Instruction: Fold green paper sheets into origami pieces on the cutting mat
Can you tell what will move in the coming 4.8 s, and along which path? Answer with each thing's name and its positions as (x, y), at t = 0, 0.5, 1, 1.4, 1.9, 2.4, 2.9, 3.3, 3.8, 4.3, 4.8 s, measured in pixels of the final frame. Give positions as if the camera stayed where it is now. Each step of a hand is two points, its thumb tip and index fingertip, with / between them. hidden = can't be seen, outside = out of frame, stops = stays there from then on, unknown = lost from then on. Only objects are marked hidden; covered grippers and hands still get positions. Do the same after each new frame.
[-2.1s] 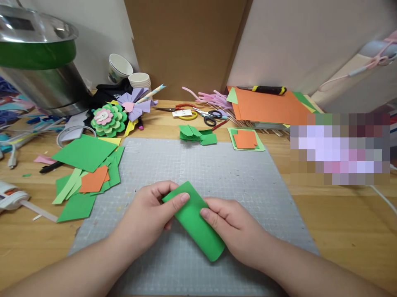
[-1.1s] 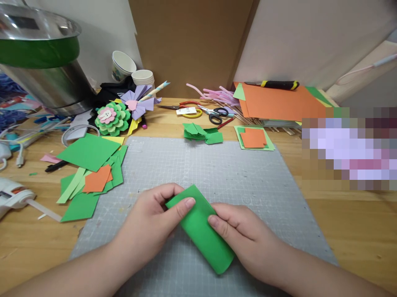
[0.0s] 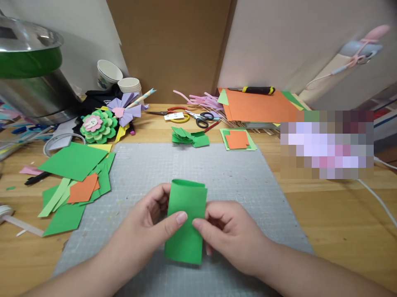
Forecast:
green square paper sheet: (186, 223) (182, 245) (181, 246) (180, 244) (183, 249) (181, 244) (184, 250) (191, 223) (194, 215) (189, 220) (181, 220)
left hand: (189, 211)/(187, 202) (187, 210)/(179, 208) (185, 207)/(176, 207) (184, 203)/(175, 204) (184, 200)/(173, 202) (185, 202)/(174, 203) (189, 207)/(181, 201) (188, 211)/(179, 220) (184, 204)/(175, 211) (178, 221)/(185, 227) (176, 223)/(180, 228)
right hand: (192, 223)/(206, 239) (189, 242)/(206, 250) (186, 242)/(206, 253) (185, 241)/(204, 254) (190, 231)/(197, 241) (186, 232)/(197, 240) (195, 237)/(208, 247) (201, 215)/(215, 230) (204, 210)/(213, 228) (200, 235)/(193, 225) (195, 227)/(191, 234)

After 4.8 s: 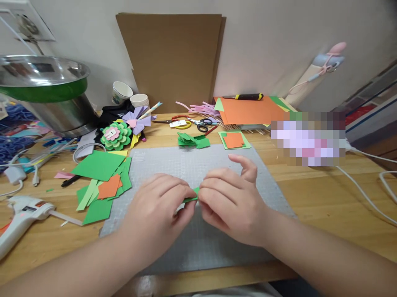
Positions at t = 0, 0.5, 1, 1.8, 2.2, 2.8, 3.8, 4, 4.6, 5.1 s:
green square paper sheet: (195, 196) (195, 195) (199, 192) (197, 198) (197, 195) (196, 188) (216, 161) (211, 150) (196, 189) (196, 192)
left hand: (191, 199)/(195, 202) (192, 196)/(194, 202) (192, 195)/(193, 203) (191, 195)/(194, 199) (185, 195)/(185, 204) (181, 189)/(181, 197) (172, 181)/(172, 187) (189, 175)/(192, 183) (193, 178)/(192, 185) (191, 174)/(193, 181)
right hand: (205, 198)/(203, 204) (203, 195)/(205, 201) (211, 191)/(212, 201) (201, 194)/(203, 202) (211, 187)/(206, 194) (213, 179)/(210, 185) (232, 156)/(229, 159) (233, 160)/(225, 156) (200, 185)/(205, 195) (200, 188)/(203, 196)

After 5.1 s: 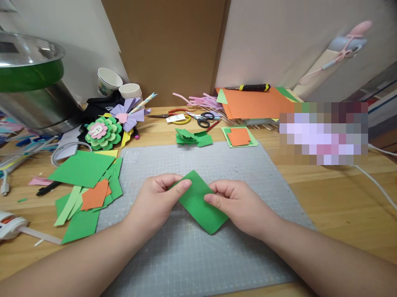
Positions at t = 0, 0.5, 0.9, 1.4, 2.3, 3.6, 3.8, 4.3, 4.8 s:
green square paper sheet: (200, 202) (201, 204) (201, 204) (204, 209) (203, 223) (207, 191) (202, 189) (201, 192) (194, 183)
left hand: (194, 181)/(196, 189) (195, 181)/(196, 188) (195, 183)/(195, 190) (203, 191)/(201, 193) (195, 196)/(169, 196) (197, 184)/(199, 200) (204, 192)/(205, 207) (187, 193)/(200, 188) (189, 177)/(182, 186)
right hand: (204, 197)/(208, 207) (202, 200)/(205, 208) (202, 199)/(207, 209) (212, 194)/(225, 219) (209, 206)/(230, 226) (216, 173)/(223, 197) (212, 177)/(216, 200) (209, 179)/(213, 204) (209, 183)/(207, 177)

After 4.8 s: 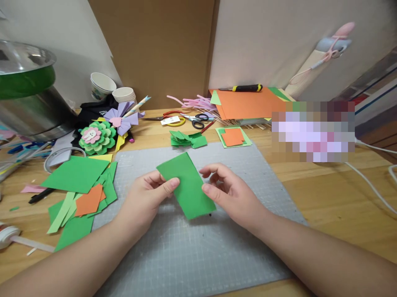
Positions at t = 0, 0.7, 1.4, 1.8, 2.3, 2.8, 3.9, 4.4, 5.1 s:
green square paper sheet: (187, 186) (196, 205) (205, 216) (207, 220) (207, 227) (209, 228) (206, 233) (201, 218) (199, 222)
left hand: (182, 180)/(176, 189) (190, 187)/(183, 196) (192, 191)/(192, 177) (192, 189)/(184, 191) (191, 192)/(181, 197) (192, 196)/(180, 201) (194, 198)/(181, 202) (193, 197)/(176, 204) (184, 189)/(163, 196)
right hand: (201, 185)/(200, 178) (193, 196)/(187, 206) (203, 182)/(181, 216) (199, 188)/(177, 221) (198, 194)/(180, 228) (197, 193)/(188, 234) (197, 209)/(219, 221) (207, 201)/(224, 221) (201, 198)/(222, 215)

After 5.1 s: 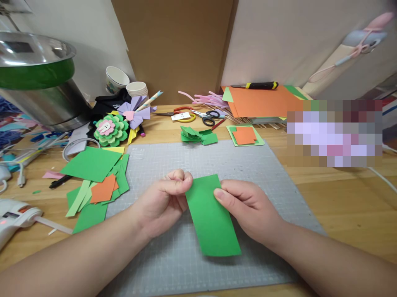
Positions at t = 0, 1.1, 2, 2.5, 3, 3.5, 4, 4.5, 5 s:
green square paper sheet: (212, 215) (208, 206) (210, 188) (208, 175) (215, 203) (218, 210) (222, 221) (222, 223) (220, 218)
right hand: (214, 192)/(235, 211) (213, 179)/(226, 200) (222, 169)/(229, 189) (213, 180)/(223, 199) (225, 174)/(203, 192) (212, 184)/(195, 222) (209, 188)/(194, 219) (206, 193)/(190, 217) (209, 188)/(191, 222)

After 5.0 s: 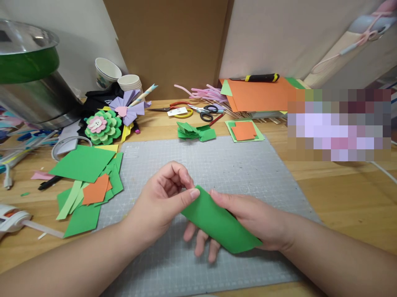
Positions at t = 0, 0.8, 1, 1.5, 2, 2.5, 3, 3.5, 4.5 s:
green square paper sheet: (218, 221) (213, 195) (214, 200) (207, 187) (204, 185) (213, 184) (204, 193) (211, 193) (219, 202)
left hand: (200, 188)/(187, 185) (195, 176)/(196, 180) (196, 179)/(194, 186) (213, 212)/(216, 182) (189, 172)/(186, 155) (205, 208)/(214, 204) (196, 186)/(190, 190) (205, 188)/(193, 185) (204, 187)/(204, 201)
right hand: (206, 188)/(187, 225) (216, 172)/(191, 192) (219, 175)/(192, 200) (205, 195)/(200, 177) (213, 186)/(202, 175) (216, 177)/(202, 168) (221, 172)/(202, 187) (205, 192)/(201, 187) (210, 195)/(208, 199)

